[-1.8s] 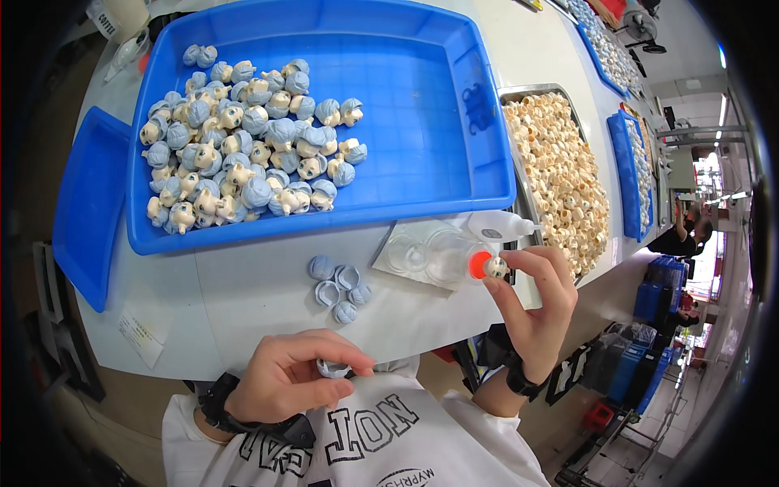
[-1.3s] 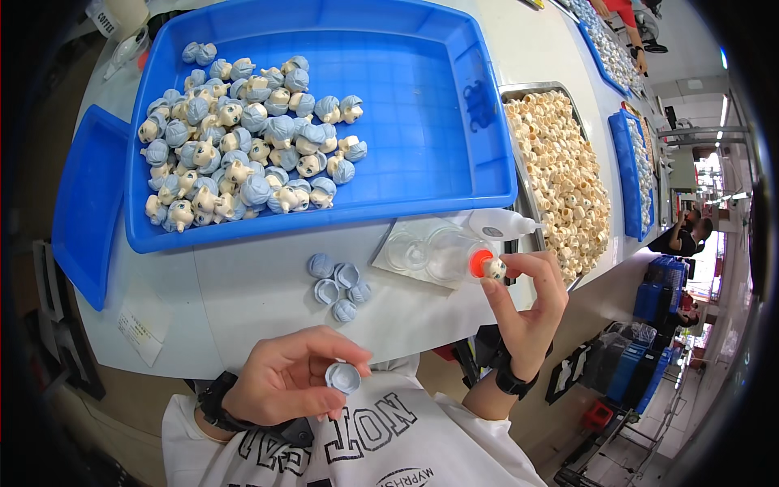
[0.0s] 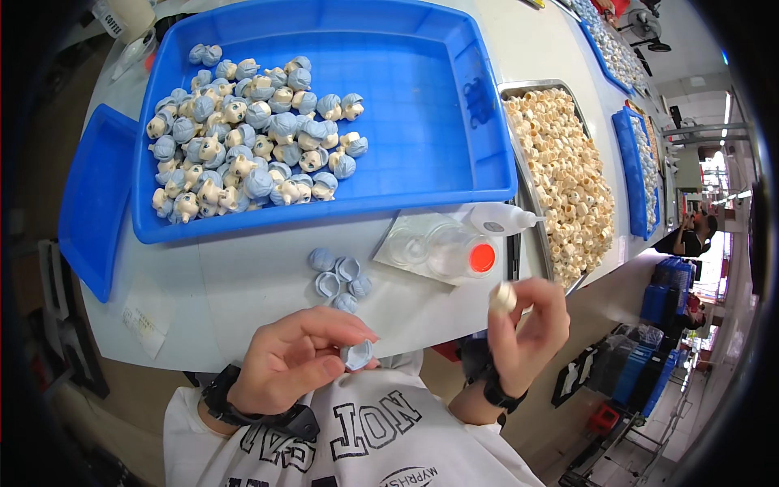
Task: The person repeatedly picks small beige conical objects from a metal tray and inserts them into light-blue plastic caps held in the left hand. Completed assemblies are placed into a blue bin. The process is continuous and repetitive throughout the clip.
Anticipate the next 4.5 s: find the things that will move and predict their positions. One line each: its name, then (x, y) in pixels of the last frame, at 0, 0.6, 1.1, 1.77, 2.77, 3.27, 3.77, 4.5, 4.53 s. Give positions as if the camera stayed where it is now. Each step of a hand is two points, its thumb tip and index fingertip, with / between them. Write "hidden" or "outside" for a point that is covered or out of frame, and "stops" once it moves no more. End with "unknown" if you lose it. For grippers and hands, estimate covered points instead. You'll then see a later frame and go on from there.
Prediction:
beige doll head: (503, 297) (386, 366) (376, 368) (358, 359) (372, 364) (370, 353) (352, 364) hidden hidden
light-blue plastic cap: (357, 356) (359, 357) (349, 361) (347, 361) (365, 374) (363, 363) (342, 359) hidden hidden
left hand: (338, 366)/(360, 333) (346, 376)/(348, 327) (334, 344)/(348, 338) (332, 331)/(351, 300) (354, 363)/(365, 310) (350, 348)/(357, 307) (363, 389)/(348, 313) (318, 336)/(320, 262) (319, 333)/(323, 261)
right hand: (487, 309)/(510, 292) (387, 376)/(398, 355) (384, 373)/(387, 356) (354, 378)/(361, 335) (340, 392)/(385, 354) (342, 376)/(359, 332) (343, 375)/(351, 332) (344, 319)/(350, 256) (343, 317)/(348, 254)

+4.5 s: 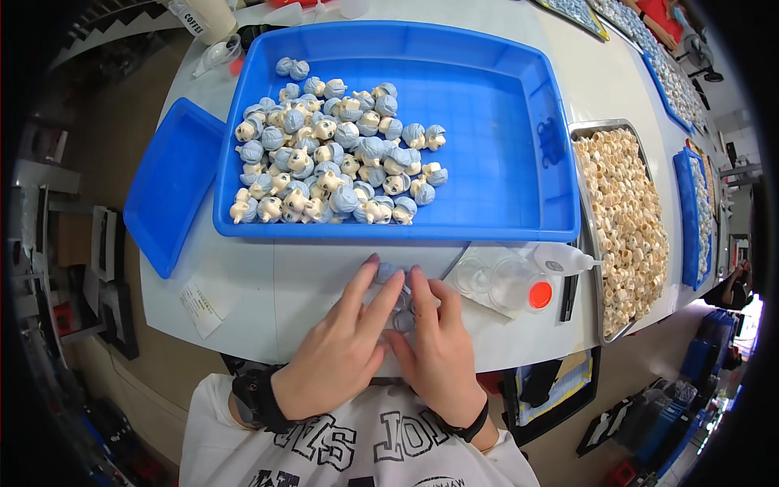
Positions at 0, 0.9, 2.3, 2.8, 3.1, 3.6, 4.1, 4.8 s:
bunch of light-blue caps: (400, 301) (383, 348) (323, 343) (387, 386) (384, 381) (386, 366) (384, 368) (386, 352)
beige doll head: hidden hidden (648, 258) (435, 395) (424, 398) (547, 301) (549, 306) (433, 399)
left hand: (376, 342)/(393, 277) (369, 377)/(389, 312) (316, 327)/(336, 313) (402, 405)/(426, 390) (406, 398)/(424, 386) (399, 389)/(425, 358) (395, 387)/(420, 360) (397, 359)/(421, 343)
right hand: (400, 331)/(416, 274) (393, 360)/(381, 326) (651, 258)/(655, 255) (426, 407)/(437, 383) (420, 407)/(431, 380) (549, 311)/(562, 292) (544, 318)/(563, 302) (419, 419)/(435, 380)

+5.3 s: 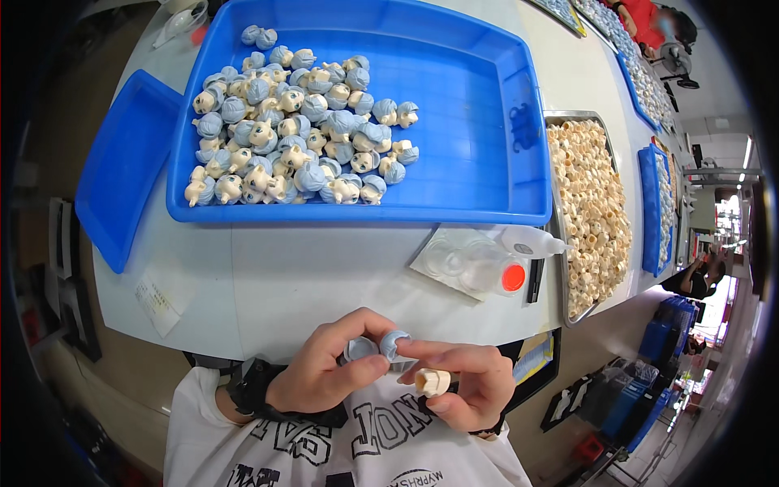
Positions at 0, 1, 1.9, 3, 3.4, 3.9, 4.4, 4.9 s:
bunch of light-blue caps: (363, 352) (367, 365) (367, 375) (243, 262) (197, 286) (179, 274) (195, 320) (209, 327)
large blue bin: (365, 112) (365, 112) (365, 112) (365, 112) (365, 112) (368, 124) (360, 134) (361, 136)
beige doll head: (432, 382) (411, 374) (388, 372) (217, 183) (246, 258) stops
light-blue plastic cap: (394, 346) (394, 367) (381, 366) (240, 191) hidden hidden hidden hidden
left hand: (382, 363)/(396, 344) (375, 374)/(385, 375) (408, 394)/(385, 370) (212, 170)/(252, 222) (205, 235)/(223, 190) (197, 258)/(188, 207) (214, 305)/(201, 257) (227, 317)/(214, 268)
right hand: (421, 402)/(429, 360) (416, 387)/(415, 360) (392, 391)/(393, 368) (417, 371)/(427, 332) (387, 379)/(394, 347) (501, 343)/(517, 330) (579, 279)/(588, 287) (591, 285)/(602, 286)

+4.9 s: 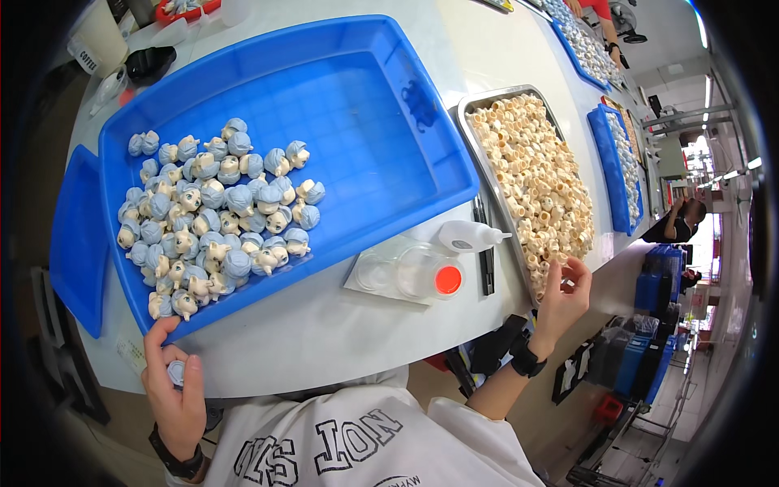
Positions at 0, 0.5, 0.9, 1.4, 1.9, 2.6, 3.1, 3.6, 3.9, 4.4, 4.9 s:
bunch of light-blue caps: (178, 373) (179, 425) (288, 377) (298, 368) (280, 364) (280, 371) (293, 370) (288, 374) (300, 379) (304, 386) (294, 387)
beige doll head: (560, 261) (551, 292) (488, 316) (472, 289) (462, 286) (464, 289) (414, 383) (342, 371) (337, 373) (350, 384) (314, 401)
light-blue plastic cap: hidden hidden hidden (311, 366) (296, 358) (307, 368) (329, 361) (328, 369) (327, 373) (343, 394) (296, 401)
left hand: (191, 360)/(172, 318) (157, 419)/(183, 402) (288, 372)/(314, 367) (309, 367)/(330, 350) (297, 370)/(309, 341) (300, 377)/(308, 341) (315, 371)/(332, 341) (319, 377)/(328, 347) (319, 378)/(327, 328) (325, 381)/(348, 358) (280, 410)/(320, 403)
right hand: (554, 264)/(566, 262) (549, 299)/(560, 281) (480, 328)/(501, 299) (470, 296)/(482, 272) (457, 296)/(470, 270) (460, 299)/(474, 284) (401, 395)/(415, 367) (344, 389)/(346, 358) (334, 396)/(335, 355) (329, 414)/(342, 366) (330, 437)/(325, 366)

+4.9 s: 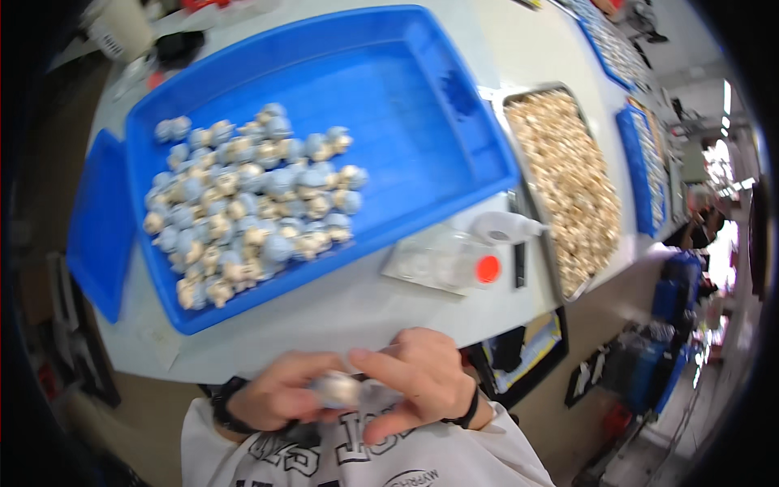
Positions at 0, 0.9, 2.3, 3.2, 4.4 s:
bunch of light-blue caps: (324, 376) (304, 377) (315, 382) (312, 374) (319, 379)
beige doll head: hidden (573, 238) (517, 276) (496, 275) (381, 380)
light-blue plastic cap: hidden hidden (348, 374) (333, 354) (369, 380)
left hand: (310, 399)/(350, 392) (297, 360)/(340, 353) (349, 389)/(355, 350) (308, 344)/(358, 331) (372, 400)/(375, 358)
right hand: (360, 428)/(359, 353) (571, 241)/(584, 232) (517, 288)/(531, 260) (496, 287)/(508, 263) (391, 393)/(378, 360)

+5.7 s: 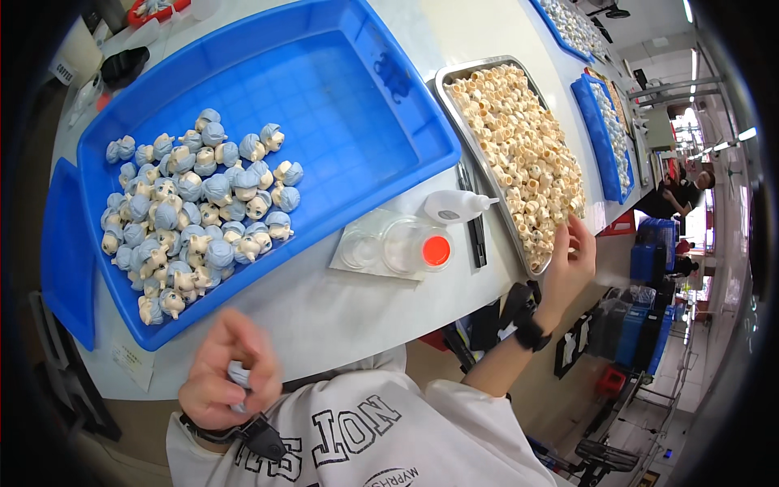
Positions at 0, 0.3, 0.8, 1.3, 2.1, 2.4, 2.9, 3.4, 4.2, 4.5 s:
bunch of light-blue caps: (239, 382) (258, 365) (285, 341) (298, 364) (275, 365) (283, 367) (287, 366) (276, 369) (246, 366) (285, 374)
beige doll head: hidden (544, 216) (540, 258) (467, 265) (455, 261) (436, 310) (351, 372) (323, 369) (199, 294) hidden
light-blue plastic cap: hidden hidden (285, 327) (311, 348) (309, 370) (325, 368) (332, 368) (314, 369) (217, 304) hidden
left hand: (238, 386)/(248, 342) (296, 352)/(325, 346) (274, 324)/(312, 300) (295, 350)/(329, 316) (291, 376)/(319, 346) (322, 384)/(326, 345) (330, 387)/(328, 347) (299, 372)/(287, 302) (208, 343)/(267, 288) (283, 389)/(300, 325)
right hand: (559, 232)/(570, 219) (543, 220)/(550, 207) (535, 270)/(544, 240) (460, 277)/(474, 250) (449, 275)/(463, 253) (421, 321)/(440, 297) (355, 386)/(348, 357) (326, 393)/(315, 344) (401, 368)/(422, 307) (540, 243)/(554, 227)

